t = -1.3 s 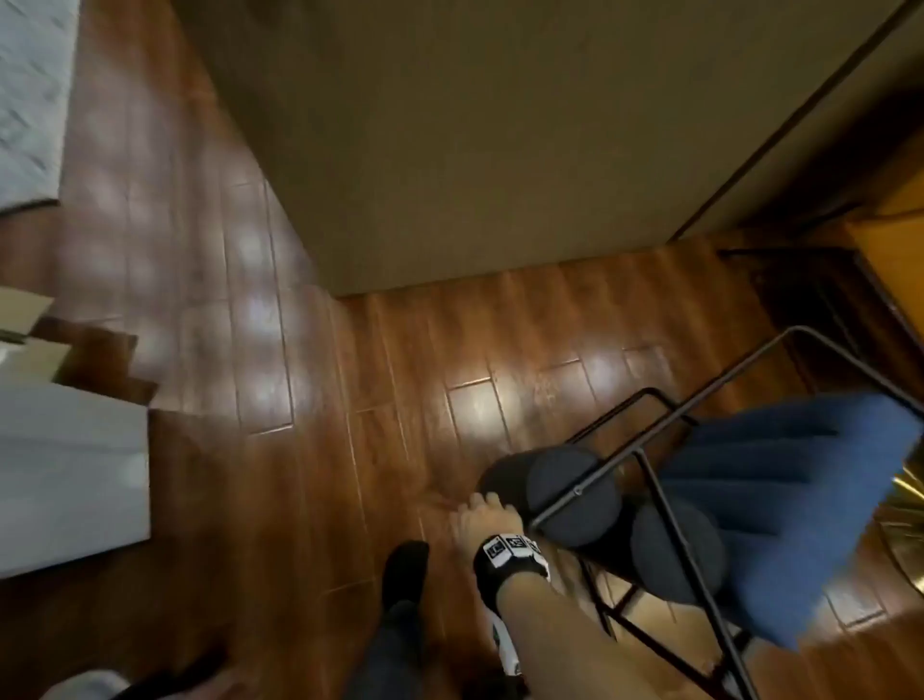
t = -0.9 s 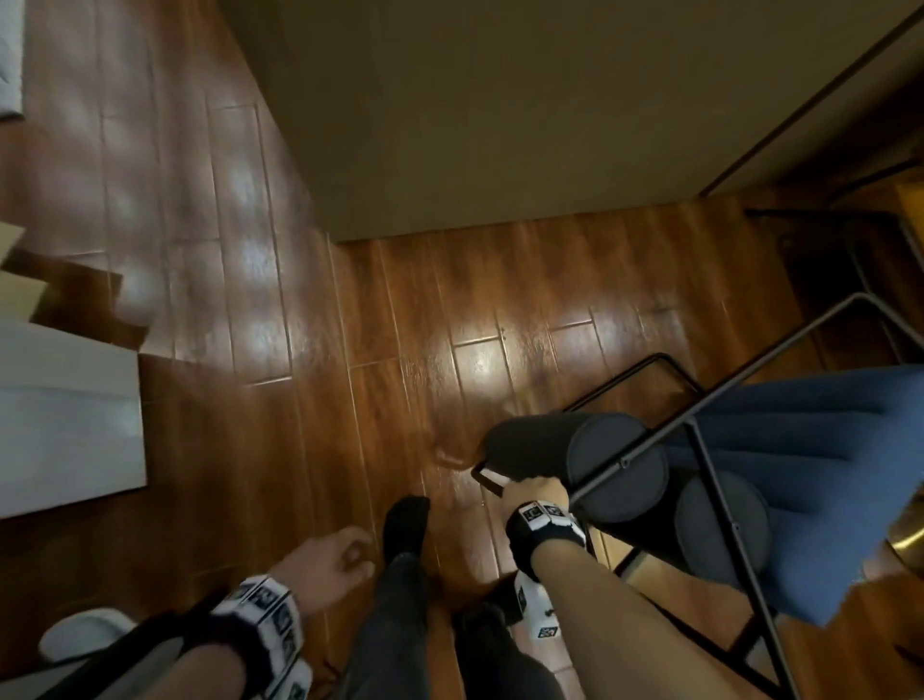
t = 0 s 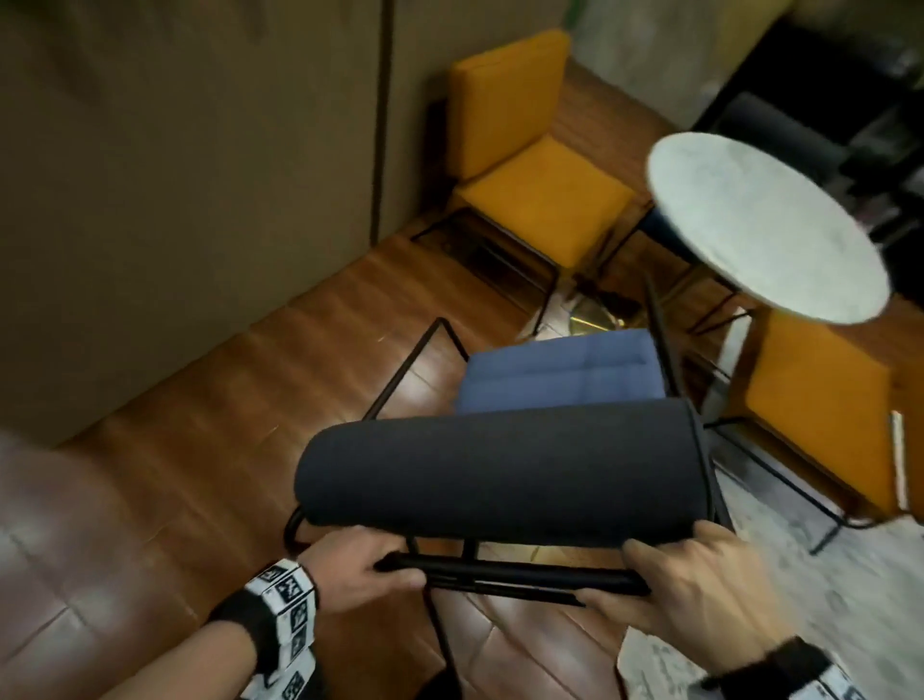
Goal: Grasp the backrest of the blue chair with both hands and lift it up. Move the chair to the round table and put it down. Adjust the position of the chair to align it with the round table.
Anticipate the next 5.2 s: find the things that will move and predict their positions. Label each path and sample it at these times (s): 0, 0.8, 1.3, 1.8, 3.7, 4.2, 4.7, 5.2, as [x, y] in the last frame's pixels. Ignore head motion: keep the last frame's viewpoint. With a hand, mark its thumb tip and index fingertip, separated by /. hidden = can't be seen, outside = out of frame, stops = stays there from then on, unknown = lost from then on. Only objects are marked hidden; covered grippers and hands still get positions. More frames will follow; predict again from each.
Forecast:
blue chair with black metal frame: [534, 411] [676, 509] [626, 494] hidden hidden [679, 376] [687, 381] [676, 384]
left hand: [423, 577]/[389, 578] [614, 646]/[558, 597] [553, 594]/[530, 562] unknown
right hand: [590, 591]/[665, 627] outside [672, 667]/outside unknown

